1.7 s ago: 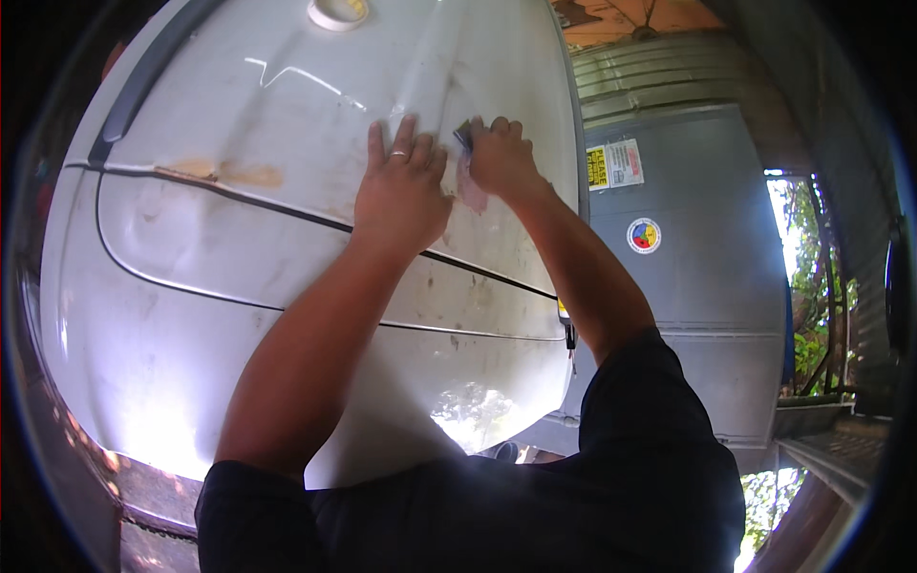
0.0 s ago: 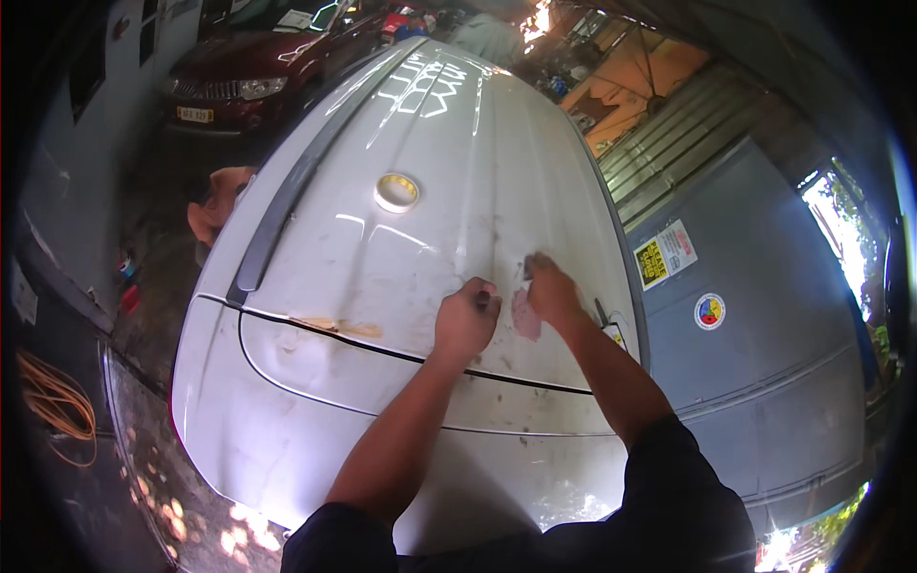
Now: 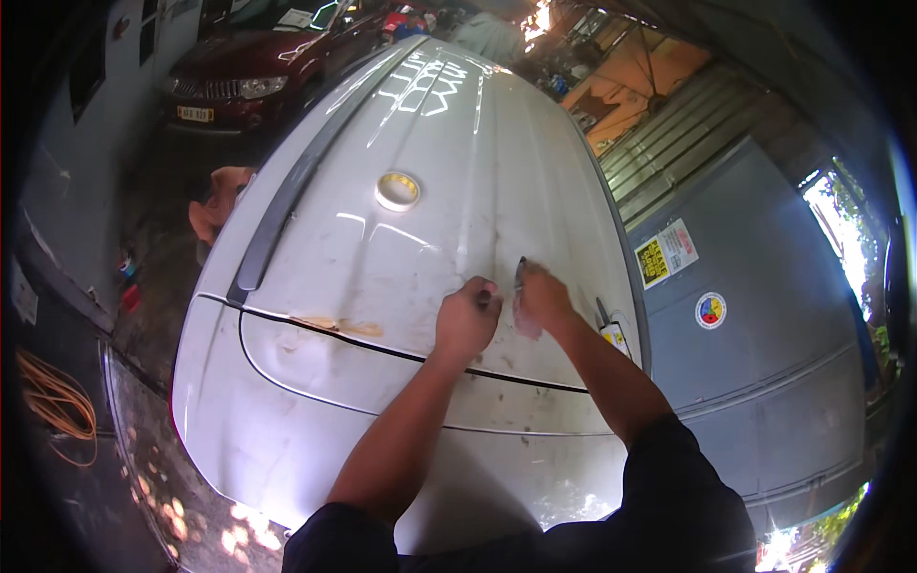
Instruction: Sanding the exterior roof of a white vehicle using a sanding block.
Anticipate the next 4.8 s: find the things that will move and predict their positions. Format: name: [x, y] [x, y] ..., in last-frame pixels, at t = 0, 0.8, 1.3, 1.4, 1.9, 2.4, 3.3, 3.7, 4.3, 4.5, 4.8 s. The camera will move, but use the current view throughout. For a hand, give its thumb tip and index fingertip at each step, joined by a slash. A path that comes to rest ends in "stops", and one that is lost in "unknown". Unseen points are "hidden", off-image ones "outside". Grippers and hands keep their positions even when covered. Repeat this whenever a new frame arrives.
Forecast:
dark sanding block: [521, 272] [523, 281] [521, 258] [520, 275] [519, 255] [521, 254] [518, 264] [523, 274] [528, 233] [586, 320] [567, 352]
left hand: [496, 297]/[487, 288] [502, 308]/[492, 297] [497, 307]/[488, 296] [499, 305]/[490, 295] [498, 304]/[488, 292] [498, 305]/[489, 293] [497, 306]/[487, 293] [503, 306]/[492, 292] [487, 311]/[482, 290] [511, 335]/[507, 299] [523, 296]/[506, 253]
right hand: [533, 287]/[527, 264] [519, 308]/[520, 273] [523, 290]/[522, 258] [523, 298]/[522, 266] [521, 288]/[523, 256] [522, 289]/[522, 260] [520, 297]/[524, 287] [521, 301]/[523, 280] [546, 263]/[539, 248] [600, 329]/[600, 302] [579, 355]/[576, 334]

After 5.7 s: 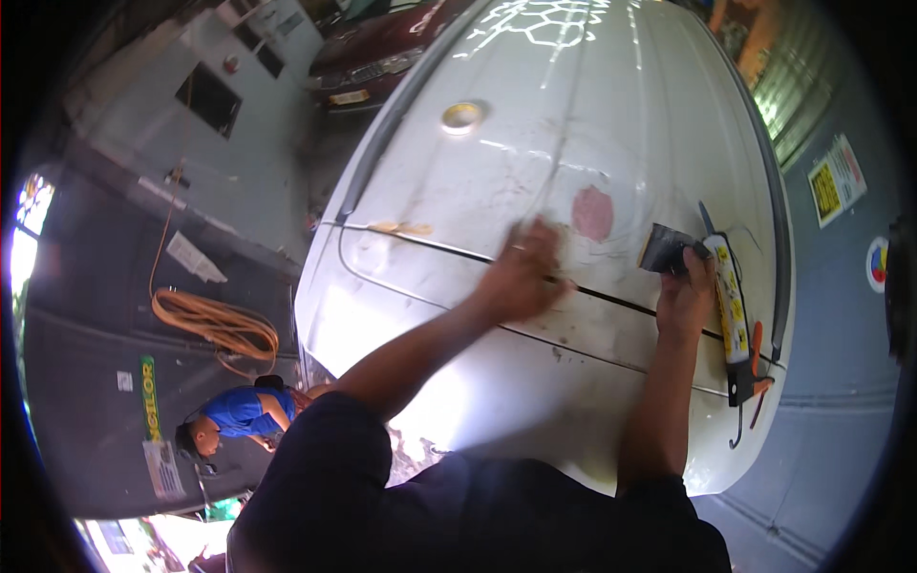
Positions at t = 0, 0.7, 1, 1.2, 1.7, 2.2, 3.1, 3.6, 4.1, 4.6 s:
dark sanding block: [669, 251] [548, 258] [456, 234] [422, 231] [415, 225] [400, 212] [384, 213] [390, 214] [395, 212] [385, 209]
left hand: [565, 280]/[551, 226] [397, 219]/[353, 195] [387, 206]/[343, 193] [380, 203]/[343, 194] [375, 203]/[345, 196] [366, 207]/[344, 203] [356, 203]/[343, 203] stops
right hand: [690, 252]/[695, 243] [539, 247]/[542, 230] [440, 229]/[441, 216] [409, 230]/[407, 217] [429, 231]/[407, 226] [434, 224]/[405, 221] [416, 220]/[387, 218] stops

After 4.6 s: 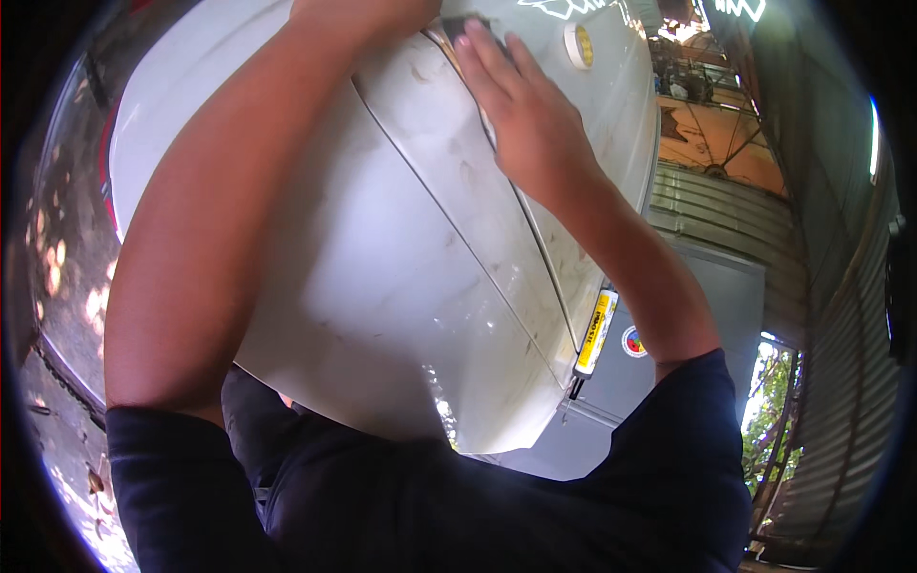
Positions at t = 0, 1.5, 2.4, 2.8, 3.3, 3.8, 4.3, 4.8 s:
dark sanding block: [468, 40] [492, 83] [459, 28] [454, 25] [502, 100] [493, 115] [578, 166] [593, 179]
left hand: outside outside outside outside outside outside [507, 116]/[483, 32] [509, 153]/[507, 71]
right hand: [508, 115]/[472, 62] [517, 135]/[479, 82] [495, 97]/[455, 46] [491, 93]/[448, 44] [516, 138]/[480, 87] [506, 166]/[497, 107] [577, 203]/[585, 195] [598, 214]/[597, 193]

